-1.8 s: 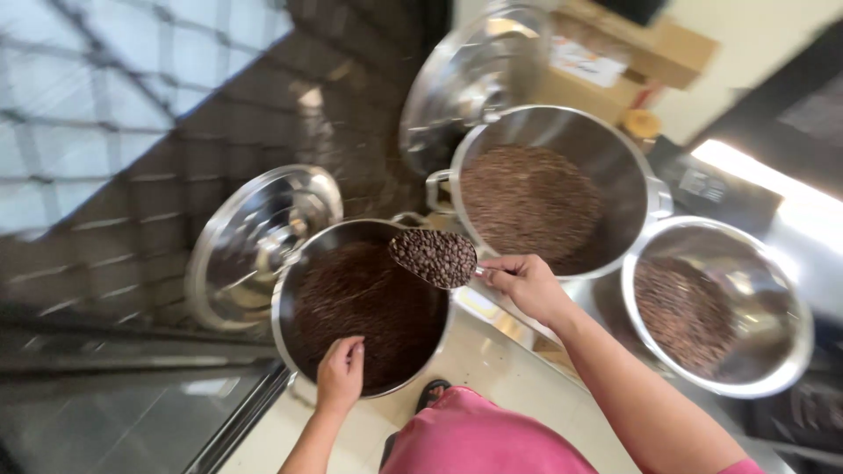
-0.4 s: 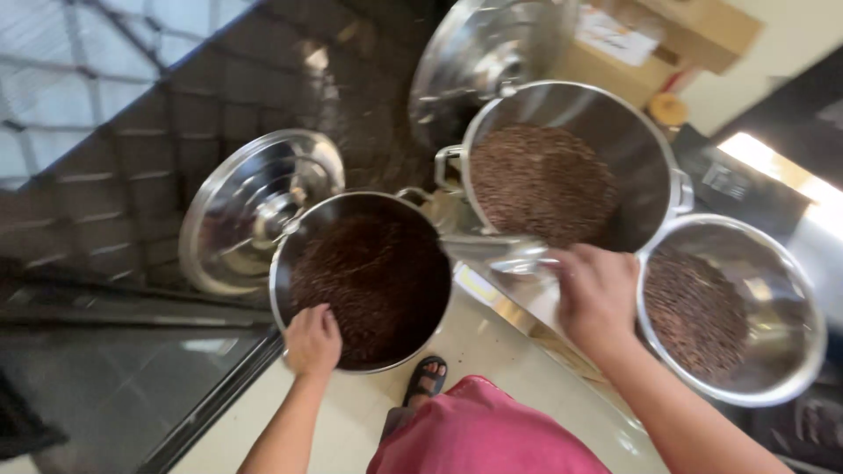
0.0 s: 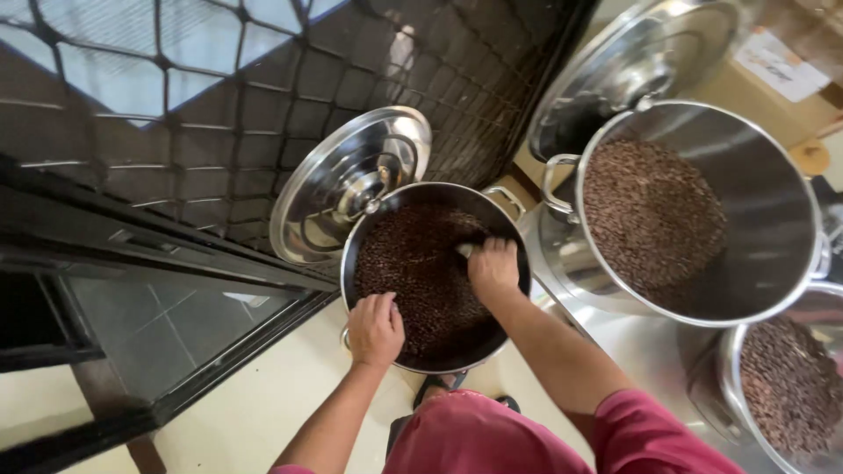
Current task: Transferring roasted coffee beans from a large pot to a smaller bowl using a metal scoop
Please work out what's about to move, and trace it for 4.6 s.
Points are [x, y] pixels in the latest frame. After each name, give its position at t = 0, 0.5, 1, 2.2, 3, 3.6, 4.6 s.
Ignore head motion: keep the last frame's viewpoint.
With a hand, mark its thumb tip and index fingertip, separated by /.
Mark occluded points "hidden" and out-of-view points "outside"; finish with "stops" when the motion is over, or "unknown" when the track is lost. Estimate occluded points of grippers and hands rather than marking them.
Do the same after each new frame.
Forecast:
metal scoop: [468, 252] [447, 267] [462, 267] outside [694, 349] [457, 283] [469, 279]
left hand: [394, 306]/[393, 296] [387, 304]/[383, 277] [391, 306]/[391, 282] [400, 306]/[397, 283] [398, 306]/[392, 286] [392, 310]/[383, 286] [397, 309]/[393, 292]
right hand: [477, 257]/[481, 259] [485, 283]/[484, 274] [501, 287]/[499, 284] outside [731, 370]/[723, 347] [460, 300]/[457, 293] [509, 298]/[503, 292]

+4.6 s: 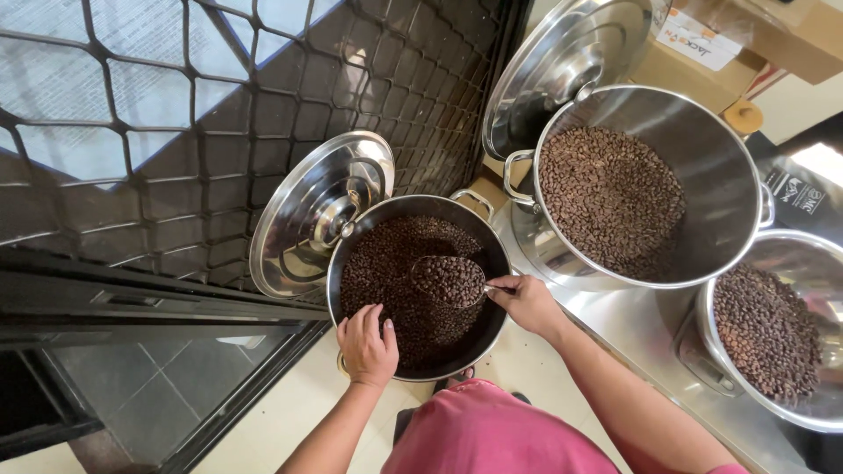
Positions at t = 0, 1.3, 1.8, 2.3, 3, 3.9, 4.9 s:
metal scoop: [452, 280] outside outside [455, 266] [429, 280] [446, 280] [820, 314]
left hand: [388, 321]/[382, 306] [387, 320]/[383, 307] [388, 321]/[384, 308] [385, 322]/[382, 312] [383, 322]/[378, 328] [386, 321]/[380, 326] [377, 313]/[371, 319]
right hand: [492, 292]/[487, 287] outside outside [465, 279]/[466, 273] [468, 289]/[463, 283] [490, 295]/[486, 285] outside

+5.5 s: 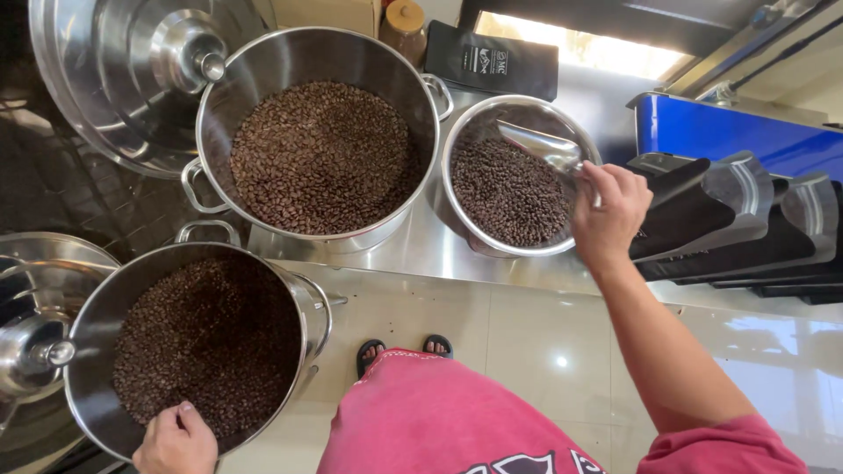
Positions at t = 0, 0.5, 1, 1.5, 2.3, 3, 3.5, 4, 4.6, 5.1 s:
metal scoop: [545, 147] [222, 297] [232, 343] [191, 328] [190, 331] [395, 189] [542, 176] [554, 184] [557, 191] [562, 192]
left hand: [182, 404]/[178, 409] [178, 408]/[176, 414] [176, 407]/[180, 412] [181, 411]/[179, 422] [184, 411]/[182, 420] [175, 408]/[177, 411] [180, 406]/[176, 412] [176, 406]/[172, 412] [304, 322]/[293, 309] [335, 340]/[329, 319]
right hand: [585, 180]/[584, 167] [248, 295]/[251, 294] [253, 340]/[249, 345] [239, 319]/[237, 308] [237, 321]/[236, 310] [458, 219]/[445, 206] [571, 193]/[572, 192] [579, 205]/[579, 209] [587, 209]/[588, 212] [591, 209]/[592, 211]

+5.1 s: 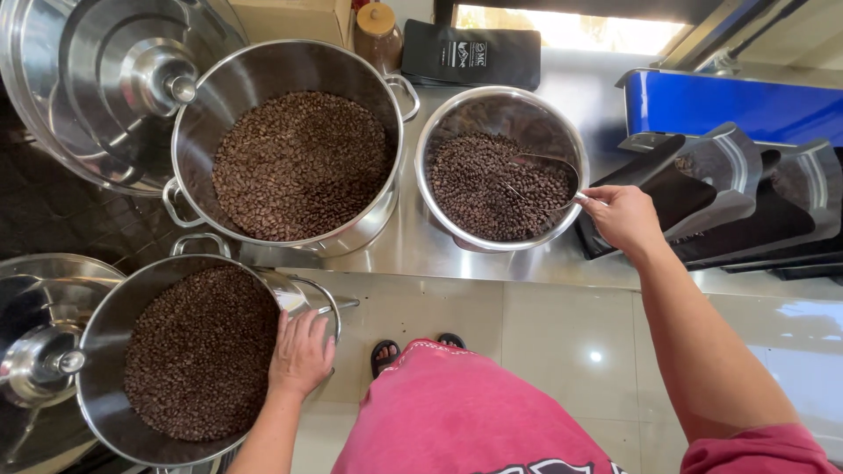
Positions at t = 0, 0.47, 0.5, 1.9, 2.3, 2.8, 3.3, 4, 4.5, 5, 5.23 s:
metal scoop: [547, 180] [541, 178] [541, 178] [264, 319] [209, 321] [544, 169] [525, 183] [526, 187] [528, 186] [262, 321] [203, 324]
left hand: [332, 341]/[325, 320] [332, 343]/[326, 331] [333, 342]/[326, 332] [333, 345]/[328, 346] [324, 342]/[321, 332] [330, 343]/[324, 348] [330, 345]/[324, 350] [331, 345]/[325, 350] [332, 345]/[327, 349] [334, 355]/[327, 351] [299, 387]/[297, 386]
right hand: [576, 196]/[581, 198] [568, 205]/[569, 203] [568, 206]/[568, 204] [319, 302]/[312, 294] [262, 306]/[246, 304] [569, 212]/[570, 198] [549, 214]/[551, 203] [552, 217]/[553, 204] [555, 218]/[559, 209] [324, 323]/[303, 309] [236, 320]/[234, 316]

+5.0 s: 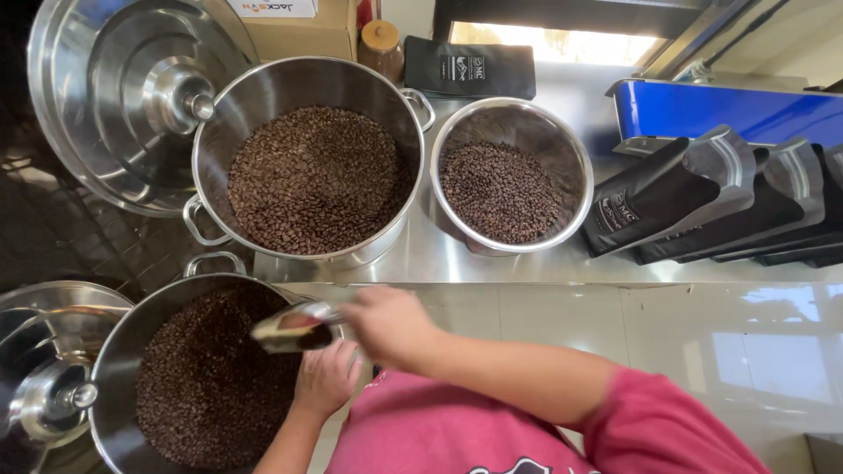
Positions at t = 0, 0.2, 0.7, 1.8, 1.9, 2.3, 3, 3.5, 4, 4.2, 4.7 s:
metal scoop: [298, 328] [237, 335] [342, 317] [550, 183] [565, 179] [553, 178] [533, 192] [532, 165] [531, 178] [557, 164] [547, 152]
round steel pot lid: [50, 396] [50, 396] [50, 396] [192, 399] [200, 389] [208, 378] [240, 254] stops
round steel pot lid: [155, 95] [155, 95] [155, 95] [155, 95] [155, 95] [155, 95] [155, 95] [154, 89] [214, 99] [235, 145] [269, 160]
left hand: [358, 362]/[351, 358] [336, 393]/[333, 392] unknown
right hand: [360, 326]/[338, 314] [270, 329]/[268, 325] [402, 316]/[388, 305] [585, 225]/[580, 207] [602, 213]/[596, 207] [572, 191]/[566, 193] [566, 200]/[563, 201] [559, 180]/[552, 176] [564, 193]/[564, 192] [579, 182]/[580, 183] [571, 167]/[569, 169]

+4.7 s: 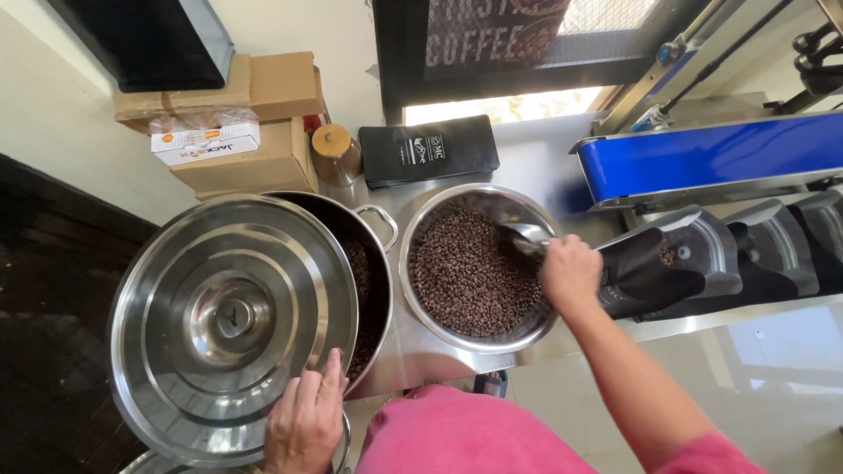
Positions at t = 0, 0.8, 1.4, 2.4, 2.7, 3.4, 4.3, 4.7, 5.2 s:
metal scoop: [526, 240] [508, 273] [503, 277] [514, 280] [498, 265] [512, 279] [498, 259] [500, 257] [489, 233]
round steel pot lid: [234, 327] [278, 301] [273, 306] stops
left hand: [344, 377]/[334, 349] [396, 355]/[381, 328] [415, 360]/[406, 338] [440, 310]/[409, 309] [449, 328]/[413, 314] [443, 319]/[412, 307] [437, 309]/[407, 293] [454, 327]/[418, 314] [436, 305]/[407, 288]
right hand: [553, 254]/[551, 255] [548, 282]/[539, 273] [544, 272]/[533, 271] [552, 285]/[546, 280] [534, 284]/[529, 274] [547, 280]/[540, 278] [531, 262]/[526, 258] [534, 274]/[527, 267] [524, 241]/[519, 237]

